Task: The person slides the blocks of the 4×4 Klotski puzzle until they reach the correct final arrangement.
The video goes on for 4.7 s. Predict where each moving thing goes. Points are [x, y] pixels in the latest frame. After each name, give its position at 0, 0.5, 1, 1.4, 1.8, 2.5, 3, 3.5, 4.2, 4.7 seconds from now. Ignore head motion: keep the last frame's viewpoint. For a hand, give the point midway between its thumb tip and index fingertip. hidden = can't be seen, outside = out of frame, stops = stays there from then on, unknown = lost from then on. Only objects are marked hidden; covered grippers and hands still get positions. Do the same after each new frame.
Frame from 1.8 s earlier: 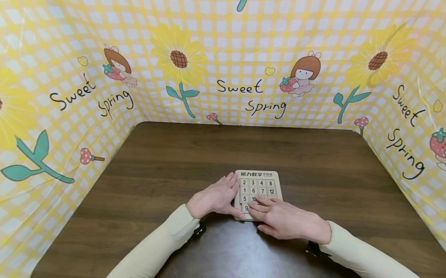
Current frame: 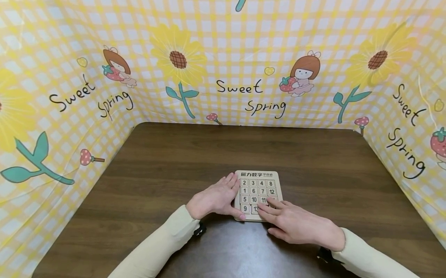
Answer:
number 15 tile: hidden hidden [273, 201] [273, 201] [273, 201] [274, 201] [274, 201] [273, 201] [274, 206] [274, 210]
right hand: [255, 219] [265, 216] [271, 219] [263, 220] [266, 212] [268, 212] [267, 214] [265, 217] unknown

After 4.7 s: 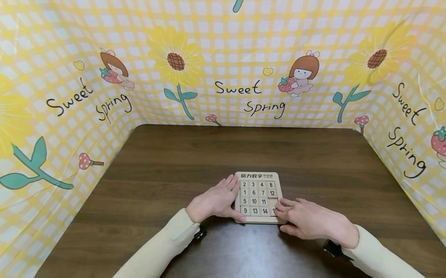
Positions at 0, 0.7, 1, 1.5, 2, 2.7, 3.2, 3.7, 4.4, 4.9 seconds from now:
number 12 tile: [272, 193] [272, 194] [273, 197] [273, 202] stops
right hand: [268, 218] [266, 200] [266, 202] [267, 208] [265, 198] [265, 196] [266, 199] [266, 201] [257, 194] [256, 194]

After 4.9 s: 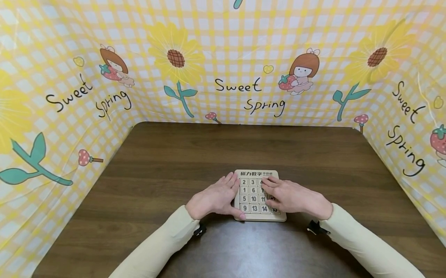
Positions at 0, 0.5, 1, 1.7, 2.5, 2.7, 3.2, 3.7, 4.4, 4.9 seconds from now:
right hand: [256, 192] [258, 191] [262, 190] [253, 191] [247, 192] [248, 191] [253, 190] [253, 189] [239, 191] [239, 190]

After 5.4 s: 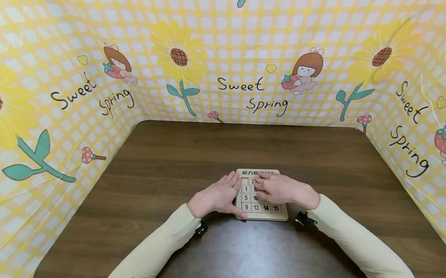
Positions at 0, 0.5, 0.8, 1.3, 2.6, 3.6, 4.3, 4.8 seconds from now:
right hand: [247, 188] [247, 188] [242, 197] [241, 196] [241, 190] [244, 207] [242, 208] [242, 202]

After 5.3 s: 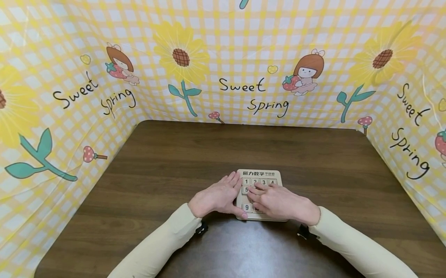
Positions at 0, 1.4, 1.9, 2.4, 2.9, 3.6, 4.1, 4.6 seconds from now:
number 9 tile: [247, 208] [247, 206] [247, 201] stops
right hand: [242, 199] [244, 218] [244, 212] [243, 208] [254, 211] [252, 217] [247, 216] [244, 215]

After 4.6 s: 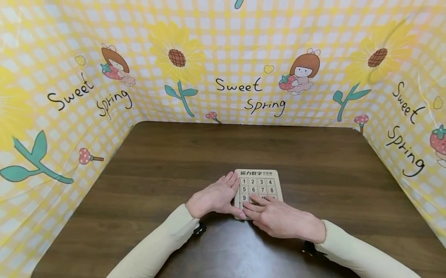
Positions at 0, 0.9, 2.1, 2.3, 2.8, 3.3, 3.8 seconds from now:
right hand: [241, 215] [266, 216] [262, 214] [269, 212] [271, 218] [272, 221] unknown

